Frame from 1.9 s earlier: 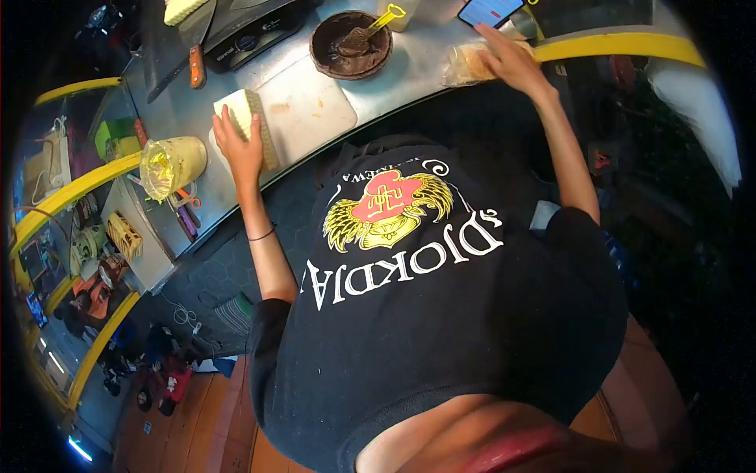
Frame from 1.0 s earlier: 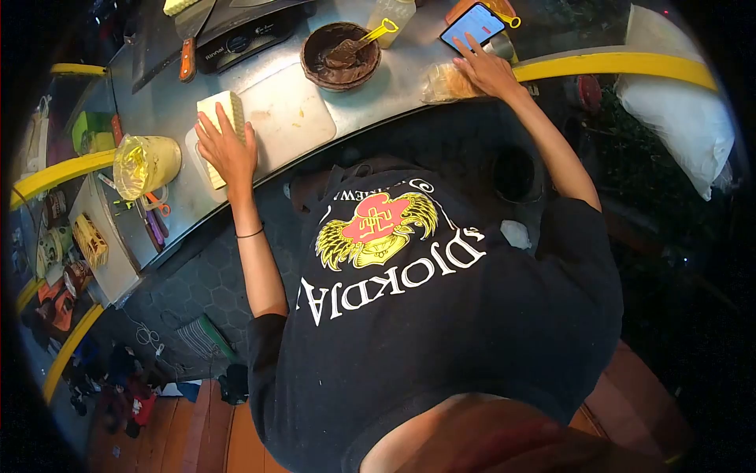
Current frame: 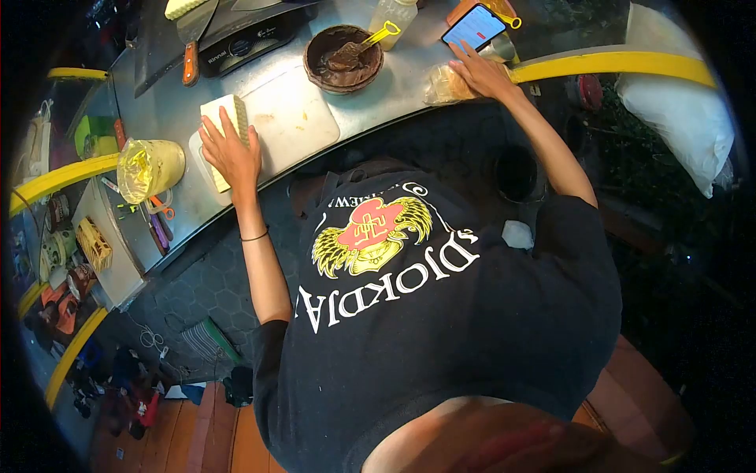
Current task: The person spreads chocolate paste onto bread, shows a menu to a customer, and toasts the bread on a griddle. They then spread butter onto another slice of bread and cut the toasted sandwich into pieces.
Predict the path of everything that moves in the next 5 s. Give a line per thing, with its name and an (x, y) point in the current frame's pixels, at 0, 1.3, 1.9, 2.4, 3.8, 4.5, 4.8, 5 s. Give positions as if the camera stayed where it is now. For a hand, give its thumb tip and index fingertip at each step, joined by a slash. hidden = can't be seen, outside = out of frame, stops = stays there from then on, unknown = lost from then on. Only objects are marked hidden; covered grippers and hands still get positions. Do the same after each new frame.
split white bread loaf: hidden (227, 138) (227, 143) (227, 143) (223, 139) (207, 151) stops
yellow spatula coated in chocolate: (364, 45) (364, 45) (364, 49) (363, 47) (326, 92) (218, 171) (233, 127) (225, 138)
right hand: (453, 62)/(453, 41) (443, 50)/(440, 37) (380, 34)/(390, 26) (383, 44)/(390, 39) (374, 104)/(362, 115) (236, 189)/(231, 184) (242, 144)/(244, 137) (231, 146)/(234, 144)

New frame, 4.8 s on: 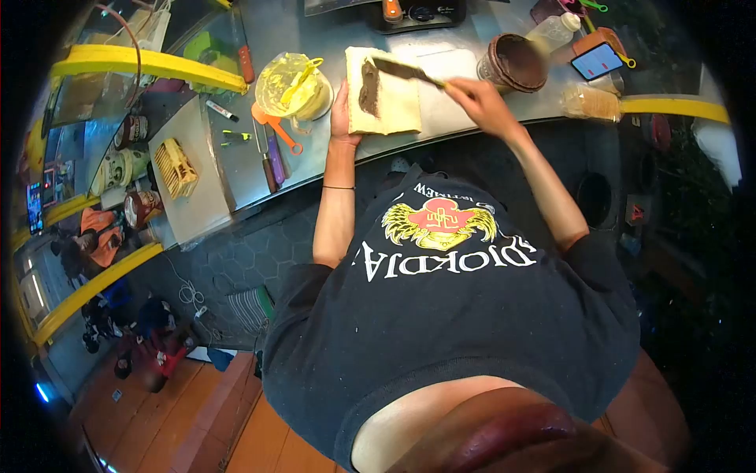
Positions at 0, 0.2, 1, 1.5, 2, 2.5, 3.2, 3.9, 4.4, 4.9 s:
yellow spatula coated in chocolate: (421, 76) (407, 83) (414, 98) (408, 70) (413, 99) (407, 95) (407, 99) (407, 109) (405, 85) (406, 98)
right hand: (447, 89)/(442, 85) (434, 87)/(427, 89) (445, 99)/(437, 100) (439, 83)/(432, 76) (444, 94)/(436, 92) (441, 94)/(429, 90) (443, 110)/(431, 104) (442, 114)/(431, 107) (438, 95)/(431, 90) (434, 107)/(423, 107)

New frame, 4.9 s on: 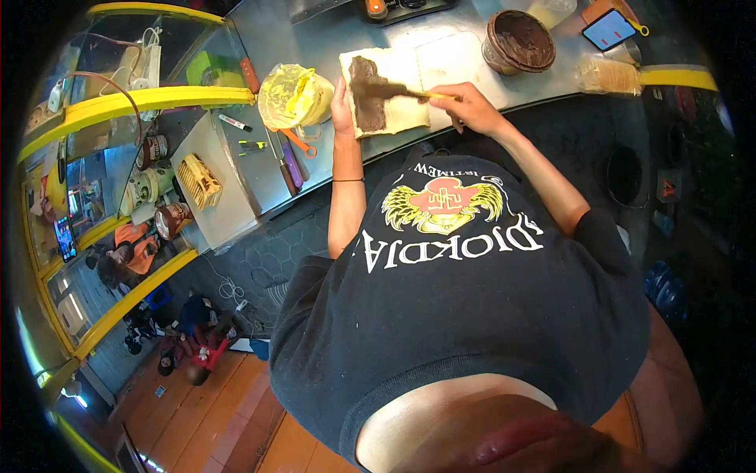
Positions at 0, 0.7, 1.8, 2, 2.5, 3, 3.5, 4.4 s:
yellow spatula coated in chocolate: (408, 92) (405, 63) (398, 63) (410, 110) (417, 121) (416, 111) (421, 105) (397, 76)
left hand: (341, 77)/(362, 64) (357, 72)/(357, 51) (344, 85)/(358, 70) (345, 83)/(361, 70) (347, 91)/(364, 76) (347, 87)/(366, 74) (343, 88)/(365, 75) (349, 93)/(362, 76)
right hand: (434, 101)/(424, 101) (421, 79)/(416, 74) (431, 73)/(422, 67) (445, 102)/(435, 97) (444, 108)/(435, 109) (451, 103)/(441, 97) (453, 112)/(443, 102) (433, 76)/(425, 77)

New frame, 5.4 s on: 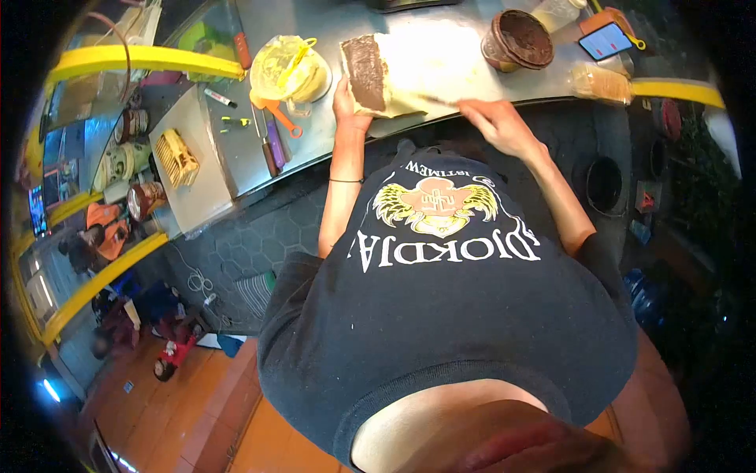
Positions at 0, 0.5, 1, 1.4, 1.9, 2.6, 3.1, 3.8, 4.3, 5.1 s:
split white bread loaf: (383, 74) (376, 78) (375, 76) (382, 76) (375, 78) (390, 77) (375, 80) (375, 82) (405, 78) (394, 90)
yellow spatula coated in chocolate: (435, 101) (549, 41) (539, 46) (546, 47) (469, 78) (545, 51) (547, 47) (463, 113) (562, 54) (570, 76)
left hand: (345, 70)/(364, 58) (336, 77)/(354, 65) (343, 69)/(346, 63) (350, 65)/(356, 66) (333, 79)/(347, 69) (363, 70)/(360, 61) (329, 83)/(345, 73) (333, 77)/(342, 72) (386, 66)/(375, 58) (376, 84)/(377, 63)
right hand: (460, 113)/(454, 104) (570, 62)/(567, 74) (543, 44)/(538, 58) (546, 43)/(540, 53) (489, 82)/(487, 83) (559, 42)/(557, 46) (555, 37)/(548, 46) (483, 105)/(473, 102) (576, 39)/(573, 34) (417, 94)/(420, 71)

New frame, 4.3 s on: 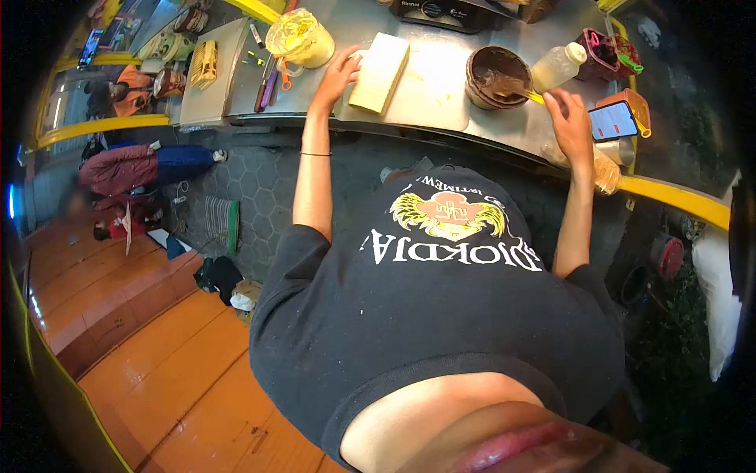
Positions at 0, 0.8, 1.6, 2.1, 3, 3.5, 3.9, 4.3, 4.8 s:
split white bread loaf: (379, 73) (378, 70) (397, 57) stops
yellow spatula coated in chocolate: (520, 90) (498, 100) hidden hidden hidden hidden hidden hidden hidden
yellow laminated menu: (128, 227) (128, 227) (128, 227) (128, 227) (136, 150) (138, 151) (136, 152) (131, 154) (130, 156)
left hand: (363, 57)/(366, 49) (341, 67)/(355, 52) (259, 189)/(270, 203) (288, 234)/(295, 239) (275, 228)/(282, 231) (194, 199)/(200, 195) (136, 169)/(138, 157) (141, 171)/(141, 160) (144, 174)/(143, 162)
right hand: (556, 88)/(558, 85) (367, 84)/(383, 68) (192, 123)/(192, 121) (169, 127)/(174, 134) (149, 129)/(155, 131) stops

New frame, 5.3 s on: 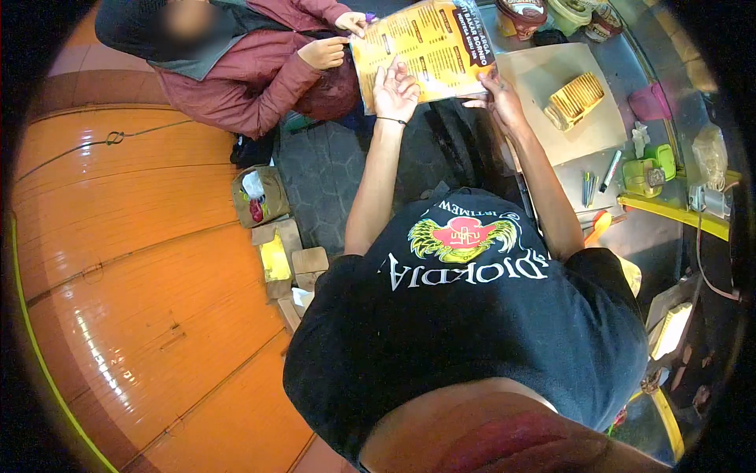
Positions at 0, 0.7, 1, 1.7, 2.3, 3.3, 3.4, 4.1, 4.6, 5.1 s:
yellow laminated menu: (423, 54) (429, 52) (429, 52) (429, 52) (427, 50) (557, 13) (552, 14) outside outside outside
metal scraper with dark brown handle: hidden hidden hidden hidden hidden hidden hidden hidden (579, 460) (619, 423)
left hand: (377, 63)/(399, 54) (382, 60)/(402, 50) (382, 59)/(405, 48) (383, 61)/(406, 51) (387, 67)/(405, 57) (410, 95)/(431, 114) (396, 50)/(437, 66) outside (513, 448)/(508, 445) (640, 346)/(631, 349)
right hand: (481, 70)/(472, 67) (486, 67)/(476, 65) (486, 67)/(476, 64) (487, 66)/(476, 66) (486, 72)/(478, 74) (584, 45)/(580, 44) (564, 32)/(566, 29) outside (554, 366)/(570, 350) (632, 391)/(632, 384)

